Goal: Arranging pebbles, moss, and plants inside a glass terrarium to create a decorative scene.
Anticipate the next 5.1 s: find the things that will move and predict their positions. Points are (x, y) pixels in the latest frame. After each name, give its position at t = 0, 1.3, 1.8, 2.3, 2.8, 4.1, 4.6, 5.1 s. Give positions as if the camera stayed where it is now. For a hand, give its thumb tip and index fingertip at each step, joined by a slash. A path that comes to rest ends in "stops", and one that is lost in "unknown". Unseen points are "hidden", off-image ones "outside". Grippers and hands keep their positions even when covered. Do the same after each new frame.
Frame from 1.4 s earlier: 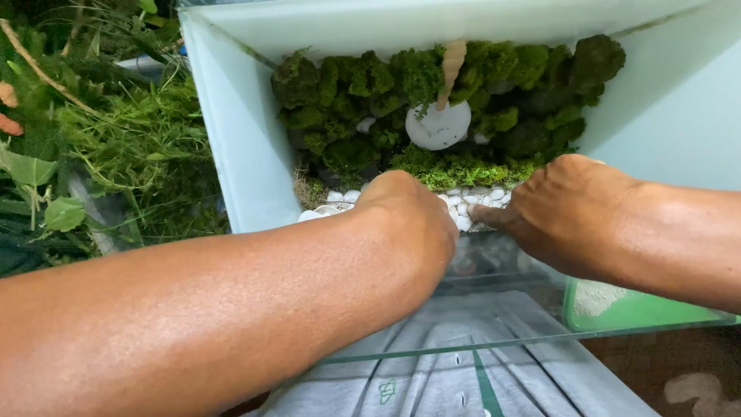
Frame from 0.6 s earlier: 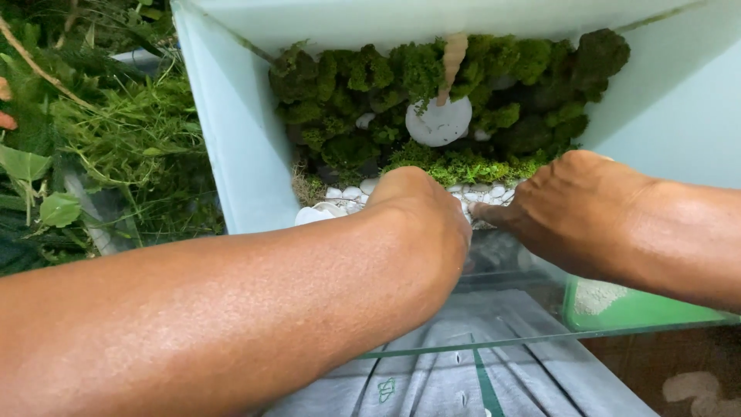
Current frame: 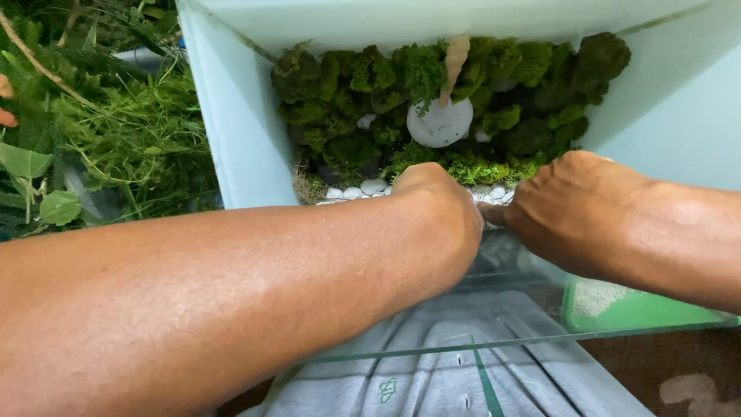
left hand: (424, 267)/(435, 257) (407, 271)/(427, 258) (406, 280)/(429, 263) (409, 281)/(434, 262) (413, 275)/(428, 261) (404, 274)/(414, 267) (414, 274)/(424, 252) (413, 283)/(417, 252)
right hand: (537, 205)/(479, 201) (550, 200)/(548, 215) (546, 197)/(471, 186) (544, 200)/(468, 187) (545, 200)/(478, 194) (543, 199)/(472, 188) (559, 197)/(465, 189) (557, 189)/(469, 186)

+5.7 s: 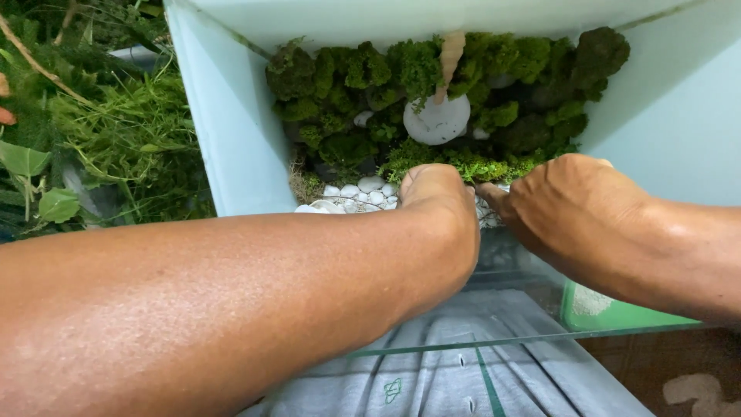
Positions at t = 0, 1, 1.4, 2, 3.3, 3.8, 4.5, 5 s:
thin brown twig: (353, 200) (349, 200) (349, 200) (349, 200) hidden hidden (347, 200) (379, 211)
left hand: (413, 277)/(418, 244) (416, 261)/(408, 252) (415, 260)/(411, 244) (416, 259)/(408, 249) (427, 274)/(427, 253) (424, 269)/(424, 254) (429, 269)/(425, 256) (397, 317)/(356, 379)
right hand: (557, 188)/(484, 182) (543, 211)/(535, 221) (550, 204)/(514, 205) (547, 210)/(518, 218) (541, 212)/(518, 213) (551, 207)/(517, 201) (546, 208)/(527, 208) (557, 220)/(539, 224)

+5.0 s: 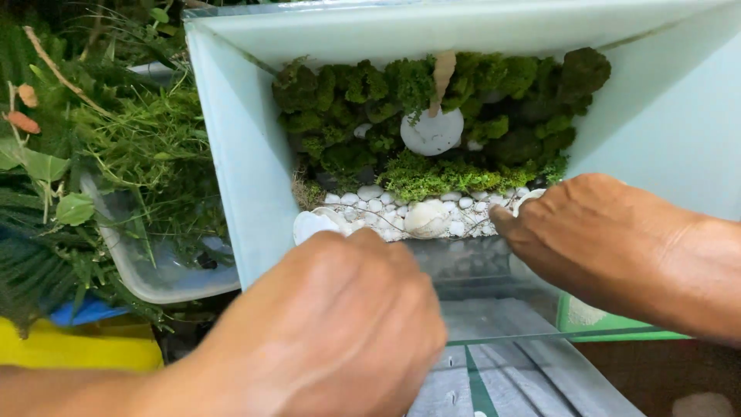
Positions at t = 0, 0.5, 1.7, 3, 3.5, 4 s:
thin brown twig: (380, 218) (380, 218) (380, 218) (332, 204) (333, 206) (338, 207)
left hand: (394, 313)/(354, 370) outside (230, 387)/(251, 383) (367, 290)/(364, 283) (368, 290)/(373, 279) (376, 290)/(375, 282)
right hand: (551, 225)/(534, 229) (547, 220)/(442, 215) (504, 202)/(422, 212) (499, 235)/(442, 234) (484, 232)/(444, 239) (474, 237)/(442, 243)

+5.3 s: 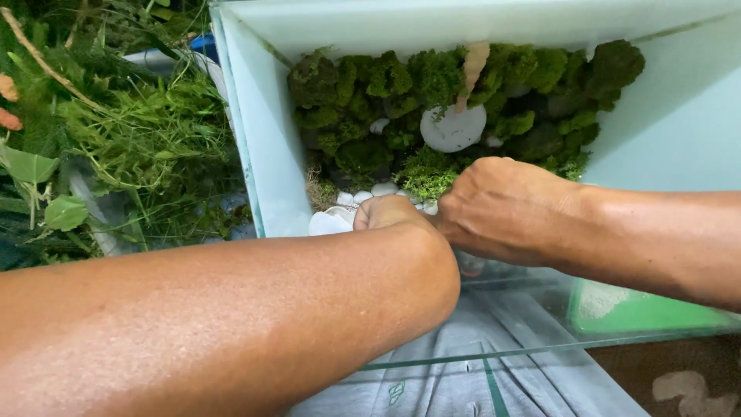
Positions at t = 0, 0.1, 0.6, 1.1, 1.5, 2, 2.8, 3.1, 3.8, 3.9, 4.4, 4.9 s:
cream round seashell: hidden hidden hidden hidden hidden hidden (439, 209) (440, 209) (442, 209) (443, 210) (442, 211) (451, 220)
left hand: (400, 315)/(394, 281) (402, 312)/(397, 278) (396, 323)/(398, 272) (392, 324)/(416, 258) (390, 328)/(400, 281) (387, 324)/(389, 297) (388, 329)/(436, 249) (389, 335)/(410, 271) (389, 341)/(437, 226) (389, 344)/(444, 237) (392, 328)/(400, 287) (406, 348)/(398, 353)
right hand: (469, 237)/(482, 235) (465, 235)/(486, 235) (461, 272)/(483, 232) (459, 259)/(479, 235) (460, 244)/(467, 235) (462, 244)/(454, 222) (451, 241)/(476, 233) (454, 260)/(488, 236) (458, 241)/(496, 245) (451, 250)/(484, 235) (466, 229)/(495, 243) (585, 192)/(567, 197)

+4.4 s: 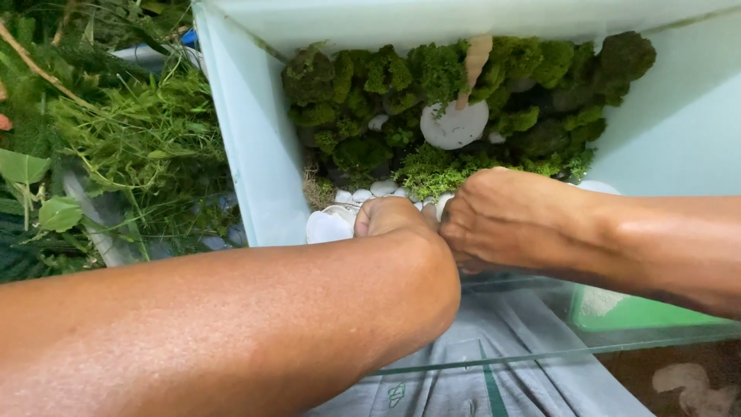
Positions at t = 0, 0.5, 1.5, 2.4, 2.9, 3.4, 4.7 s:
left hand: (394, 327)/(402, 284) (407, 348)/(399, 353) (290, 373)/(297, 322) (489, 253)/(489, 263) (499, 257)/(499, 226) (485, 262)/(516, 223) (482, 267)/(486, 259)
right hand: (469, 225)/(498, 239) (593, 187)/(574, 193) (615, 175)/(546, 172) (655, 128)/(583, 108) (683, 144)/(631, 125) (661, 157)/(618, 134) (654, 168)/(604, 141)

